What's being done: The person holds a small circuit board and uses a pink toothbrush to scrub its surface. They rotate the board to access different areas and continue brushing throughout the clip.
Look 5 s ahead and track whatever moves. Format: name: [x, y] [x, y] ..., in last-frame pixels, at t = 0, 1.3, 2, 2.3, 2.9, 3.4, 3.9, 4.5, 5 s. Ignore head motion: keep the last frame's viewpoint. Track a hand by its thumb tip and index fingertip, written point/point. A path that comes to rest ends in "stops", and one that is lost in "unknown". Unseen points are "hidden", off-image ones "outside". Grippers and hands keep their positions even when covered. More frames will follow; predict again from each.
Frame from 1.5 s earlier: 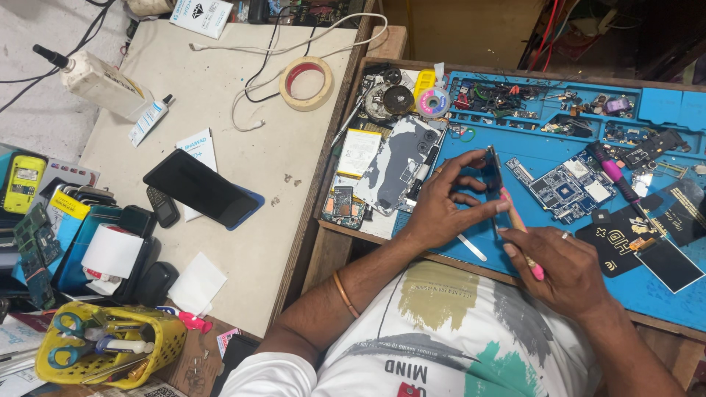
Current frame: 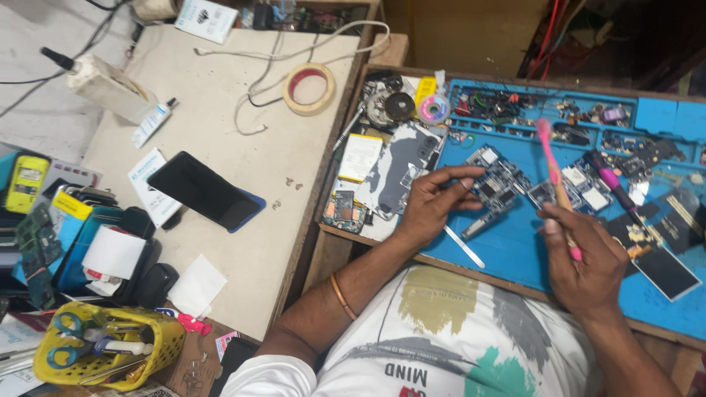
blue phone circuit board: [496, 184] [512, 206] [509, 194] [504, 187] stops
pink toothbrush: [559, 190] [568, 189] [566, 193] [536, 221] [544, 201] stops
left hand: [470, 183]/[480, 172] [488, 211]/[494, 173] [480, 200]/[479, 169] [477, 196]/[469, 168] [467, 187]/[468, 177] [470, 193]/[472, 172] stops
right hand: [546, 223]/[550, 209] [543, 224]/[550, 206] [542, 230]/[549, 214] [505, 242]/[519, 221] [519, 232]/[532, 206] [531, 231]/[540, 202] [533, 232]/[541, 207] [524, 236]/[540, 207] [531, 233]/[539, 206]

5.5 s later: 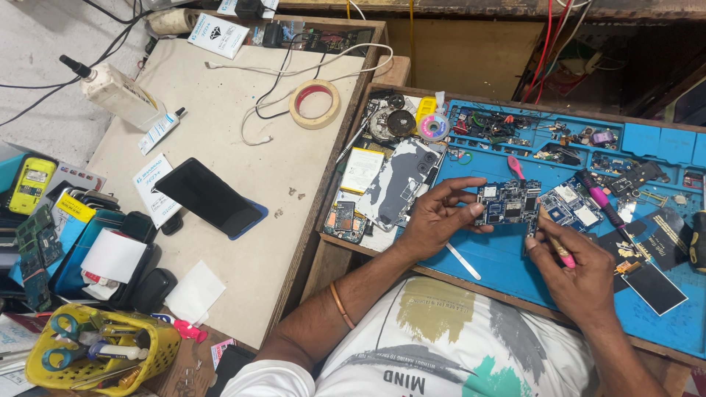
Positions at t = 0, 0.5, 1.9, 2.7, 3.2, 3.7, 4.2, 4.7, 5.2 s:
blue phone circuit board: [509, 203] [508, 202] [519, 221] [520, 233] [522, 236] [524, 238] [525, 240] [523, 240] [489, 191]
pink toothbrush: [544, 216] [543, 216] [574, 206] [564, 212] [559, 213] [558, 213] [555, 216] [555, 219] [528, 224]
left hand: [476, 209]/[484, 182] [473, 204]/[484, 176] [480, 218]/[494, 198] [483, 226]/[497, 219] [485, 230]/[497, 226] [487, 237]/[492, 239] [489, 239]/[490, 243] [488, 237]/[489, 238] [455, 184]/[461, 196]
right hand: [531, 244]/[539, 218] [527, 246]/[537, 222] [555, 239]/[566, 225] [552, 241]/[563, 236] [554, 241]/[558, 237] [551, 243]/[556, 240] [551, 249]/[558, 244] [549, 253]/[559, 247] [509, 264]/[516, 233]

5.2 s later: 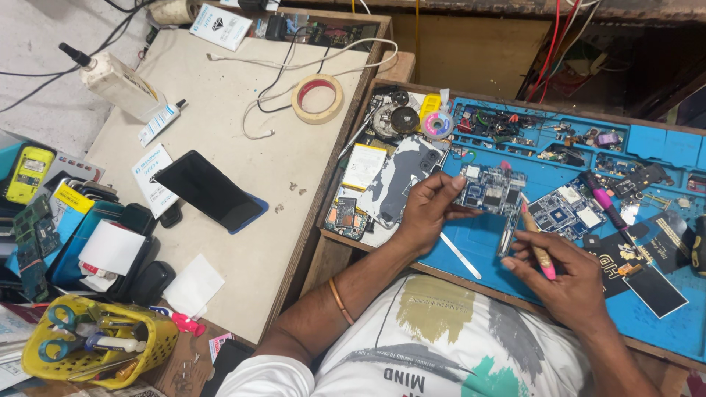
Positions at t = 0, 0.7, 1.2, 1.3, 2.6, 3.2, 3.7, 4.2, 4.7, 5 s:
blue phone circuit board: [492, 191] [494, 197] [488, 195] [490, 196] [484, 209] [474, 198] [458, 190] [455, 193] [466, 189] [468, 190]
pink toothbrush: [531, 225] [539, 209] [537, 213] [535, 214] [617, 189] [515, 231] [523, 226] [512, 236] [514, 234] [517, 231]
left hand: [459, 183]/[464, 195] [462, 186]/[462, 201] [459, 184]/[478, 185] [461, 186]/[484, 184] [474, 248]/[499, 175] [457, 214]/[487, 167] [427, 161]/[488, 177] [426, 167]/[488, 184] [445, 195]/[474, 158] [471, 219]/[467, 155]
right hand: [510, 265]/[518, 233] [499, 272]/[520, 228] [507, 266]/[521, 232] [508, 265]/[521, 233] [573, 238]/[580, 220] [529, 256]/[533, 232] [537, 248]/[540, 226] [530, 253]/[530, 233] [529, 255]/[532, 234] [534, 252]/[533, 232]

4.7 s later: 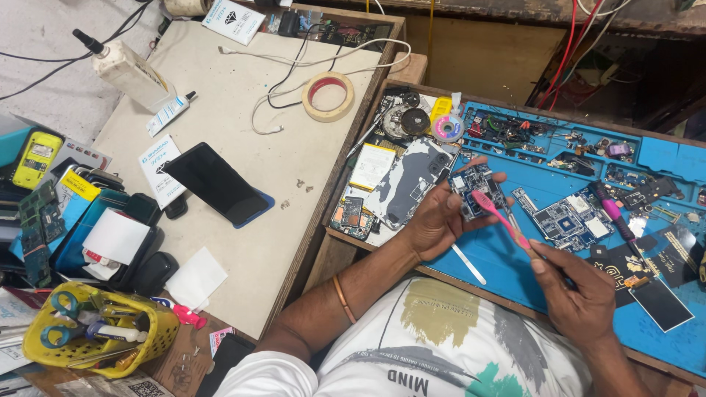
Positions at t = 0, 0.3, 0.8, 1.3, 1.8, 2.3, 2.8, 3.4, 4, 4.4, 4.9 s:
blue phone circuit board: [477, 193] [479, 195] [478, 190] [476, 189] [484, 197] [492, 209] [491, 207] [480, 195] [473, 198] [474, 204] [483, 211]
pink toothbrush: [522, 240] [525, 238] [523, 237] [538, 223] [526, 244] [526, 237] [546, 224] [522, 241] [513, 245] [511, 251] [510, 255]
left hand: [456, 199]/[485, 162] [480, 224]/[478, 159] [476, 218]/[473, 154] [469, 210]/[475, 152] [474, 218]/[492, 162] [481, 236]/[499, 172] [478, 231]/[500, 173] [464, 209]/[488, 164] [443, 172]/[505, 201] [450, 175]/[503, 201] [459, 183]/[506, 215]
right hand: [537, 262]/[541, 241] [542, 259]/[542, 239] [543, 261]/[542, 240] [556, 251]/[551, 234] [546, 263]/[544, 241] [546, 260]/[545, 240] [556, 251]/[556, 231] [539, 265]/[539, 241] [527, 265]/[529, 242] [530, 272]/[528, 249] [529, 273]/[528, 251]

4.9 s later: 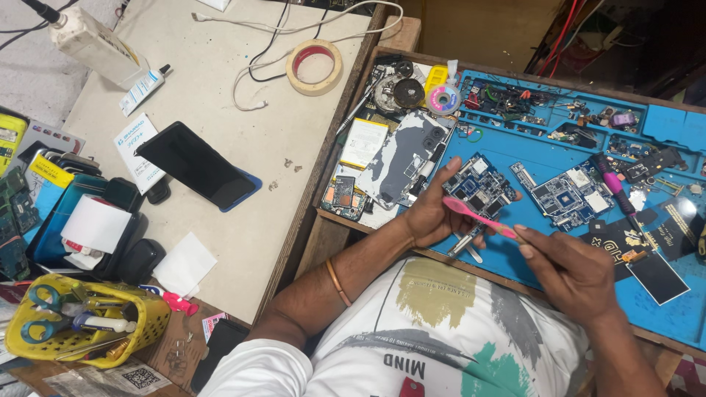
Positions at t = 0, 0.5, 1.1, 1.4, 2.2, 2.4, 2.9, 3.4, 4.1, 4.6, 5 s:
blue phone circuit board: [479, 186] [476, 178] [488, 183] [495, 184] [487, 183] [475, 185] [464, 163] [474, 163] [449, 153] [452, 150] [457, 159]
pink toothbrush: [506, 232] [526, 210] [520, 217] [517, 226] [525, 221] [530, 206] [524, 207] [510, 218] [513, 213] [520, 209] [525, 204]
left hand: [453, 157]/[502, 189] [441, 159]/[497, 175] [488, 218]/[498, 151] [492, 228]/[500, 148] [480, 216]/[498, 151] [458, 196]/[496, 153] [447, 177]/[483, 133] [453, 180]/[483, 133] [426, 158]/[480, 151] [416, 145]/[474, 139] [419, 141]/[483, 160]
right hand: [525, 249]/[525, 227] [538, 233]/[540, 212] [538, 239]/[540, 217] [535, 246]/[532, 223] [540, 238]/[540, 217] [543, 231]/[544, 210] [536, 231]/[537, 211] [529, 240]/[530, 218] [528, 236]/[530, 212] [532, 230]/[533, 208] [536, 229]/[537, 205]

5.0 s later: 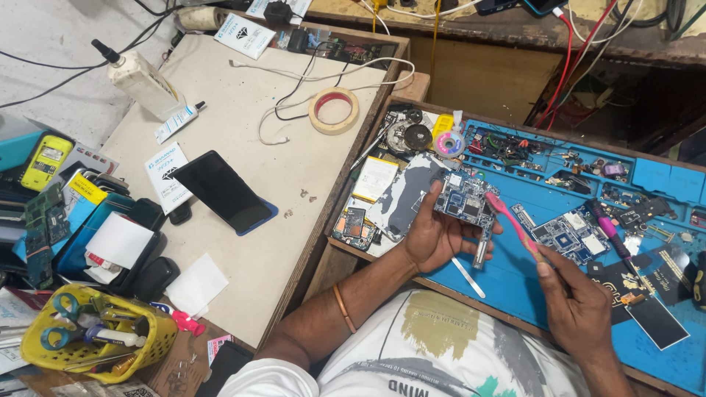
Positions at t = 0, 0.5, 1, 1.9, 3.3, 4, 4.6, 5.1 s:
blue phone circuit board: [466, 198] [460, 193] [454, 186] [485, 211] [446, 181] [469, 194] [492, 228] [486, 214]
pink toothbrush: [528, 244] [517, 253] [542, 243] [518, 256] [514, 264] [512, 260] [526, 255] [534, 245]
left hand: [431, 180]/[489, 201] [455, 212]/[469, 169] [452, 202]/[456, 162] [471, 229]/[498, 191] [414, 178]/[472, 172] [435, 181]/[503, 198] [460, 203]/[520, 227] [479, 232]/[498, 185]
right hand: [540, 269]/[541, 246] [532, 273]/[531, 252] [552, 267]/[550, 247] [532, 279]/[531, 256] [537, 288]/[533, 265] [534, 283]/[532, 260] [543, 278]/[543, 254] [546, 269]/[542, 246]

